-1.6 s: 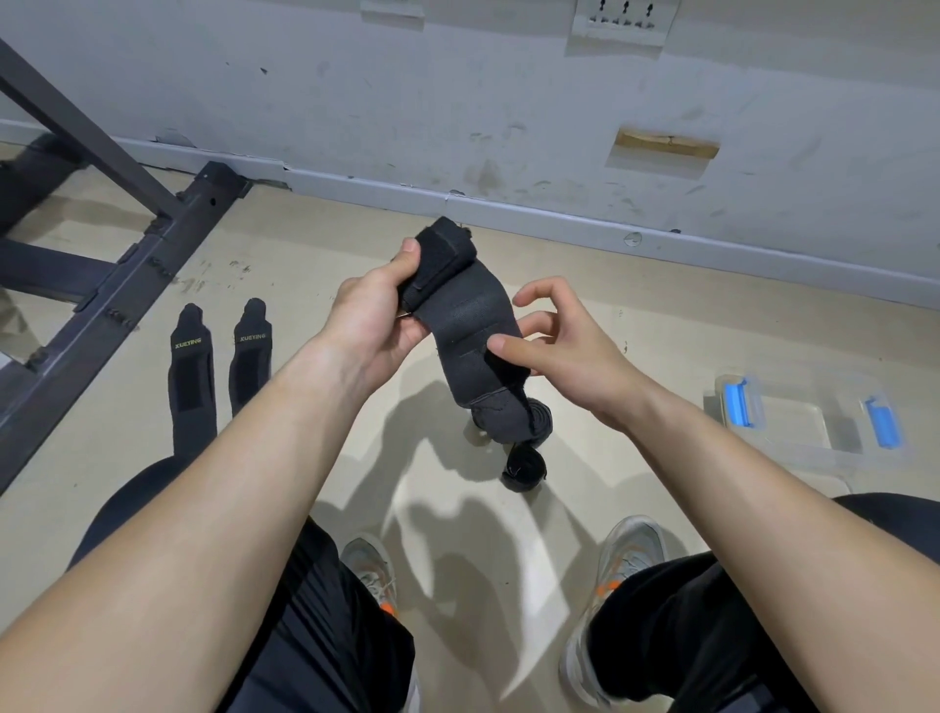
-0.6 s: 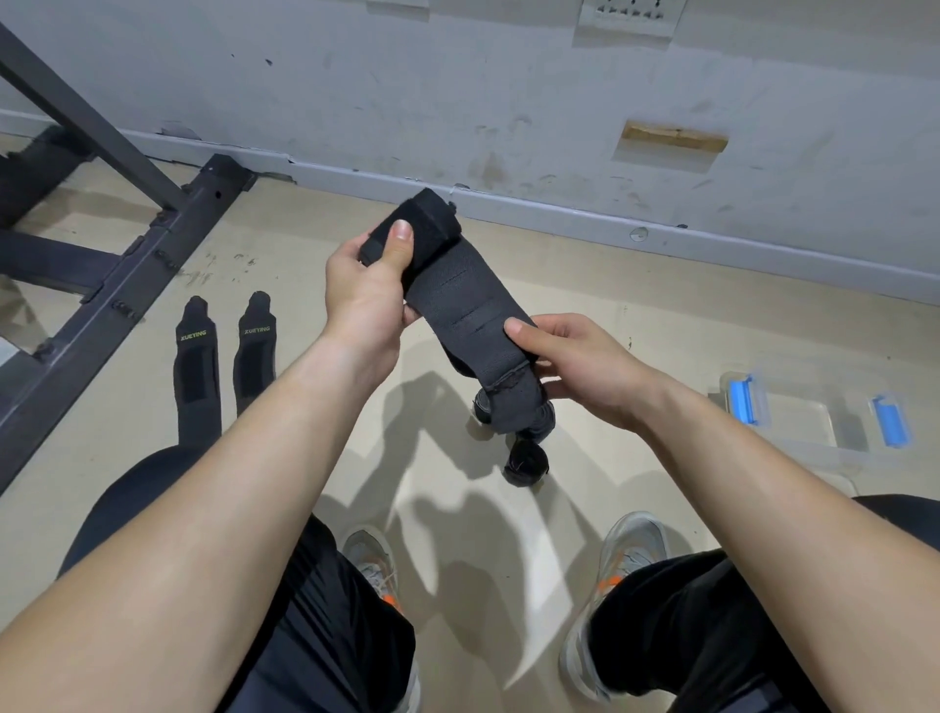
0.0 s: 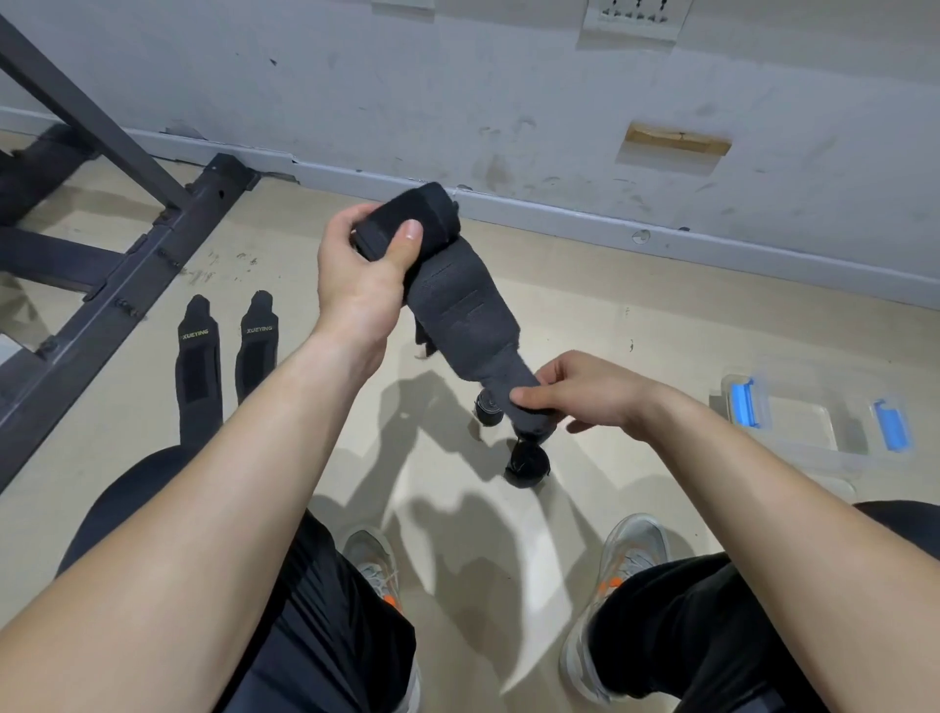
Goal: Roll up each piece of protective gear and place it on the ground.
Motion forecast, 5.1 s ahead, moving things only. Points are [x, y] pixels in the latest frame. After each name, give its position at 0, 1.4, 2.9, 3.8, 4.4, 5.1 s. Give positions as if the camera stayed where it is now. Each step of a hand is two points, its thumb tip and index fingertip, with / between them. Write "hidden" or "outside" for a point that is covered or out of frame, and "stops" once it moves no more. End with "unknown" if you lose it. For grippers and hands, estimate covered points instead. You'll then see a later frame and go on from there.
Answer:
black wrist wrap: [455, 291] [511, 334] [483, 291] [501, 298] [513, 302] [523, 326]
left hand: [417, 220]/[389, 208] [505, 282]/[506, 294] [485, 259]/[447, 243] [500, 308]/[501, 267] [518, 334]/[523, 278] [522, 344]/[537, 306]
right hand: [506, 398]/[524, 413] [515, 282]/[514, 278] [500, 319]/[503, 328] [531, 292]/[514, 311] [551, 283]/[537, 295] [531, 293]/[539, 291]

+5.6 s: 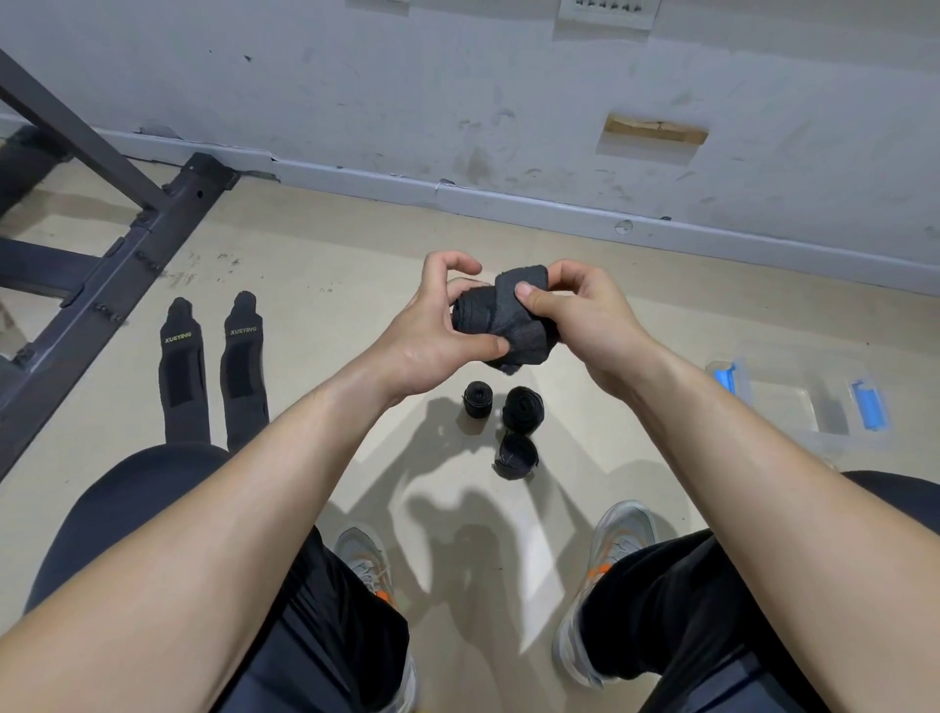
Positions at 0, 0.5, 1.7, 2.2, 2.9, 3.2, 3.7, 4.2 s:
black wrist wrap: [505, 316] [520, 331] [508, 314] [503, 325] [479, 392] [455, 422] [457, 429] [464, 435]
left hand: [499, 346]/[479, 277] [522, 352]/[527, 292] [499, 307]/[499, 280] [496, 284]/[486, 309] [466, 357]/[467, 391] [429, 399]/[441, 421] [432, 441]/[440, 431] [447, 450]/[456, 437]
right hand: [516, 288]/[531, 294] [531, 287]/[542, 283] [517, 284]/[527, 275] [509, 286]/[501, 282] [494, 362]/[492, 385] [446, 406]/[448, 405] [448, 440]/[472, 423] [456, 443]/[483, 429]

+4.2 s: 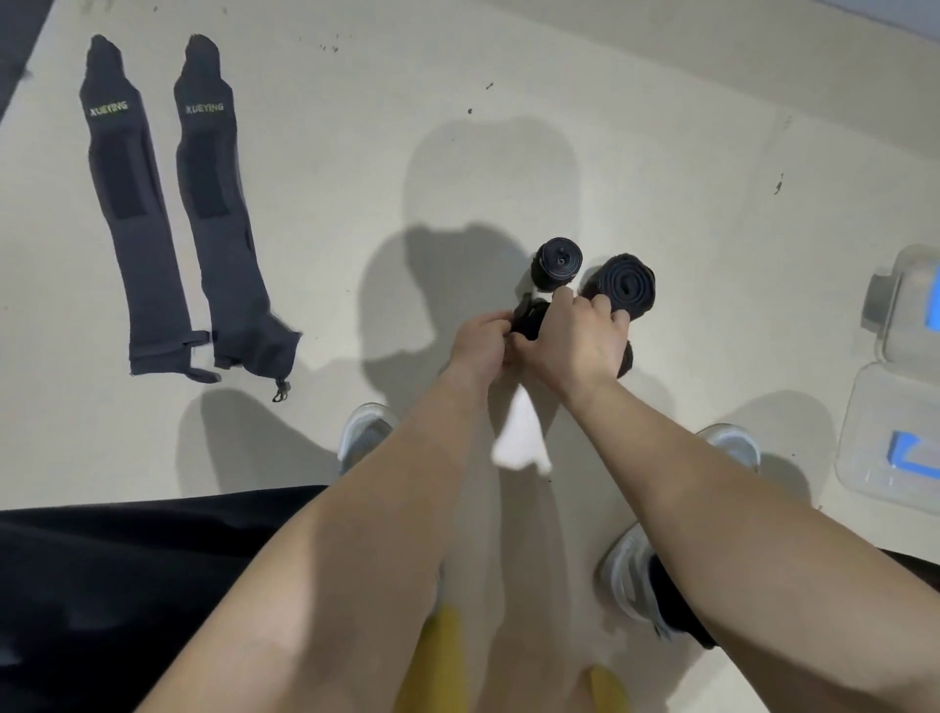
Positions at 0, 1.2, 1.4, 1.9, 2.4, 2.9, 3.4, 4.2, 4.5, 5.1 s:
black wrist wrap: [222, 221] [192, 217] [198, 217] [240, 249] [264, 272] [253, 231] [477, 220] [531, 12] [610, 66] hidden
left hand: [505, 338]/[522, 324] [272, 331]/[225, 344] [281, 330]/[234, 351] [338, 342]/[320, 350] [350, 300]/[344, 307] outside unknown
right hand: [520, 331]/[561, 314] [324, 332]/[331, 328] [335, 333]/[338, 332] [382, 327]/[383, 320] [454, 294]/[384, 278] [225, 88]/[110, 6] unknown

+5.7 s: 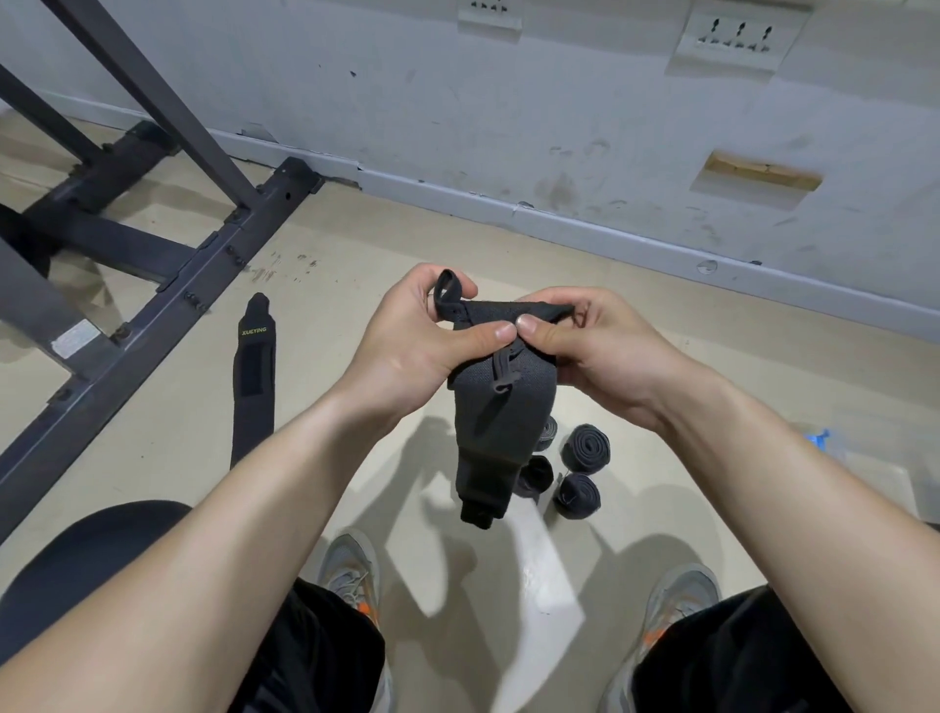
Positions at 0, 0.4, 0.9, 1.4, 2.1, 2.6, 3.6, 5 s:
black wrist wrap: [502, 397] [512, 390] [515, 408] [505, 387] [504, 393] [526, 388] [519, 388] [508, 390]
left hand: [506, 330]/[473, 295] [466, 292]/[464, 298] [477, 321]/[465, 318] [480, 325]/[471, 316] [497, 314]/[494, 308] [498, 321]/[508, 316] [498, 345]/[495, 317] [507, 332]/[504, 321]
right hand: [511, 326]/[504, 323] [513, 339]/[505, 330] [510, 342]/[509, 343] [506, 342]/[499, 335] [508, 307]/[511, 307] [515, 326]/[528, 318] [529, 309]/[518, 319] [535, 309]/[523, 327]

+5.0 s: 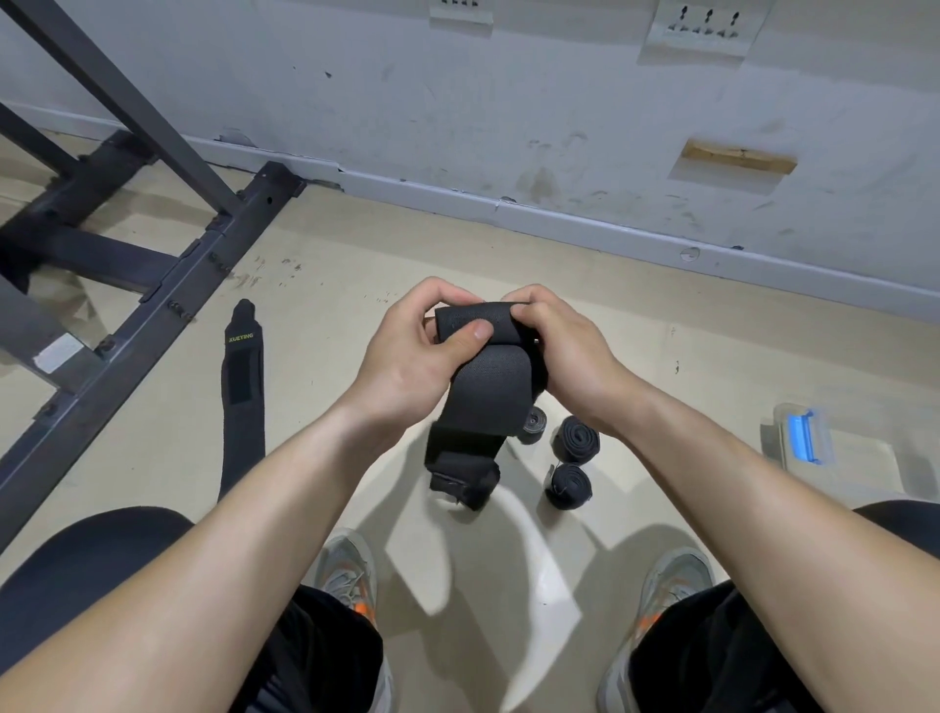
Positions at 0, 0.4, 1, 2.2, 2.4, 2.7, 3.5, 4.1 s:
black wrist wrap: [486, 382] [509, 374] [484, 383] [469, 356] [484, 372] [506, 383] [485, 380] [512, 395]
left hand: [482, 326]/[479, 315] [496, 327]/[493, 308] [491, 330]/[486, 303] [422, 275]/[419, 280] [445, 283]/[428, 271] [491, 317]/[483, 293] [486, 333]/[476, 315] [493, 299]/[507, 332]
right hand: [509, 301]/[497, 320] [512, 288]/[510, 323] [500, 287]/[500, 322] [471, 333]/[474, 327] [483, 333]/[479, 329] [526, 270]/[479, 322] [505, 294]/[503, 324] [505, 315]/[509, 321]

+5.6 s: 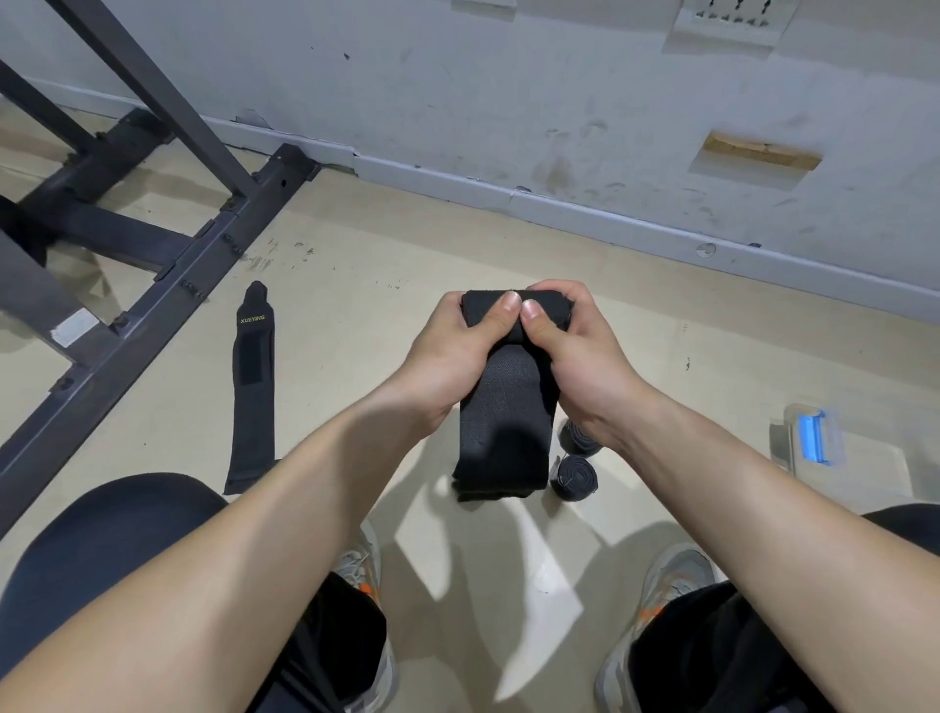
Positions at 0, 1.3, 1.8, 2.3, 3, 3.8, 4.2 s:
black wrist wrap: [510, 376] [509, 374] [516, 364] [503, 348] [456, 301] [465, 296] [513, 336]
left hand: [525, 290]/[507, 310] [515, 292]/[509, 305] [531, 326]/[502, 293] [486, 282]/[482, 295] [418, 238]/[392, 250] [450, 245]/[417, 232] [513, 306]/[490, 272]
right hand: [518, 305]/[524, 293] [506, 307]/[506, 291] [523, 293]/[515, 301] [513, 300]/[529, 283] [498, 341]/[517, 360] [496, 395]/[523, 358] [541, 274]/[511, 321]

